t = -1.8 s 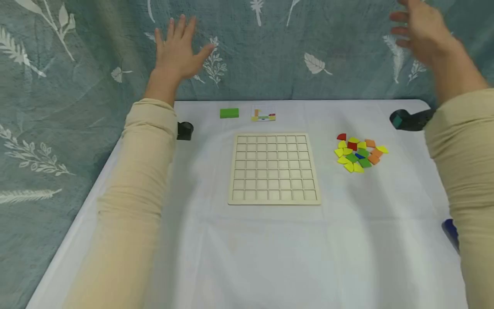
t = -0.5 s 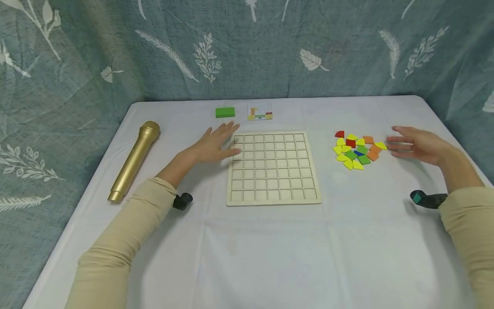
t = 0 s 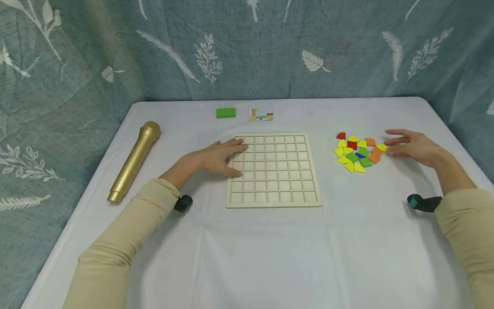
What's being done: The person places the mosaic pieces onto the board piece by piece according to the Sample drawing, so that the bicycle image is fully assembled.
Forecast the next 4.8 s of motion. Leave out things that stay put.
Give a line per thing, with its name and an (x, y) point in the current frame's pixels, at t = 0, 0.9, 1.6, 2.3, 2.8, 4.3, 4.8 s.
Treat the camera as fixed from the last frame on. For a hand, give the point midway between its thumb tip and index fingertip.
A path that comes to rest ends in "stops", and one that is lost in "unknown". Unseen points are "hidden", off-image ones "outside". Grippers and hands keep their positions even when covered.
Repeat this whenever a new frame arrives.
yellow mosaic piece: (382, 148) (381, 147) (386, 139) (366, 129) (340, 129) (284, 148) (269, 151)
right hand: (370, 140) (368, 142) (368, 141) (354, 128) (328, 128) (274, 146) (258, 150)

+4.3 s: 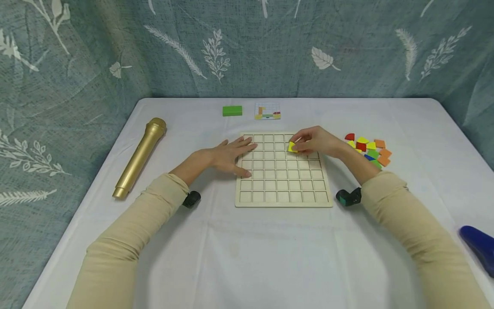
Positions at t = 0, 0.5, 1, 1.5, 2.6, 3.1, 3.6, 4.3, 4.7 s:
yellow mosaic piece: (292, 148) (276, 150) (270, 153) stops
right hand: (281, 145) (265, 149) (259, 152) (259, 151) (270, 143) (319, 126) (363, 131) (371, 149) (366, 155)

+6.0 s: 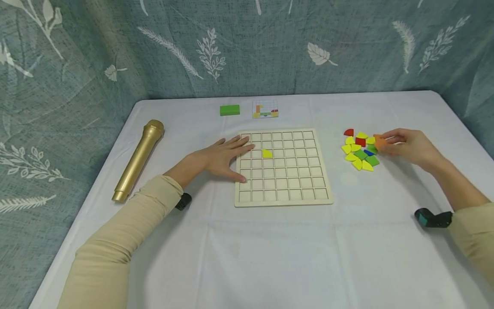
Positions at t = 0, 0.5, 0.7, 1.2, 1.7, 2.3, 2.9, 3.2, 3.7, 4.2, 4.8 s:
orange square mosaic piece: (380, 144) (345, 141) (326, 144) (289, 146) (268, 150) (260, 153) stops
right hand: (363, 142) (330, 139) (313, 142) (279, 144) (259, 148) (250, 149) (249, 149) (249, 149) (254, 141) (304, 125) (369, 118)

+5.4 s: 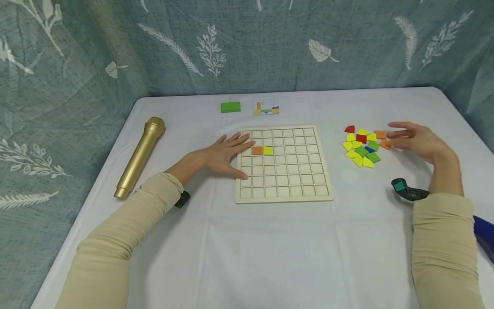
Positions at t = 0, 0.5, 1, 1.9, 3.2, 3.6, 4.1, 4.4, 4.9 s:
orange square mosaic piece: (386, 144) (386, 143) (392, 140) (381, 111) (291, 152) (271, 158) (261, 158) (259, 159) (257, 160)
right hand: (373, 133) (367, 137) (370, 136) (368, 109) (280, 149) (262, 155) (252, 156) stops

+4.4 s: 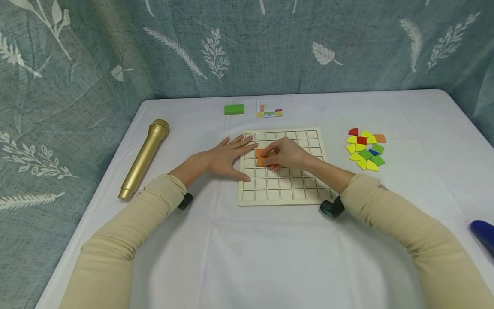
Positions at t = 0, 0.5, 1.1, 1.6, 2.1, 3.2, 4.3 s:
right hand: (252, 160) (252, 157) (251, 156) (267, 151) (306, 135) (365, 118) (362, 134)

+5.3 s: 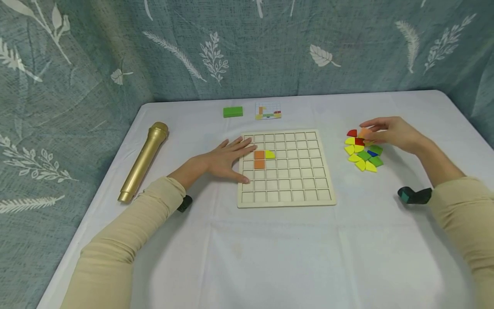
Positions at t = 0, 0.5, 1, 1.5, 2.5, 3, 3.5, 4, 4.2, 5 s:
orange square mosaic piece: (364, 133) (338, 143) (308, 156) (287, 159) (261, 172) stops
right hand: (346, 131) (325, 143) (299, 154) (276, 158) (252, 170) (251, 170) (250, 168) (265, 164) (276, 162) (333, 149)

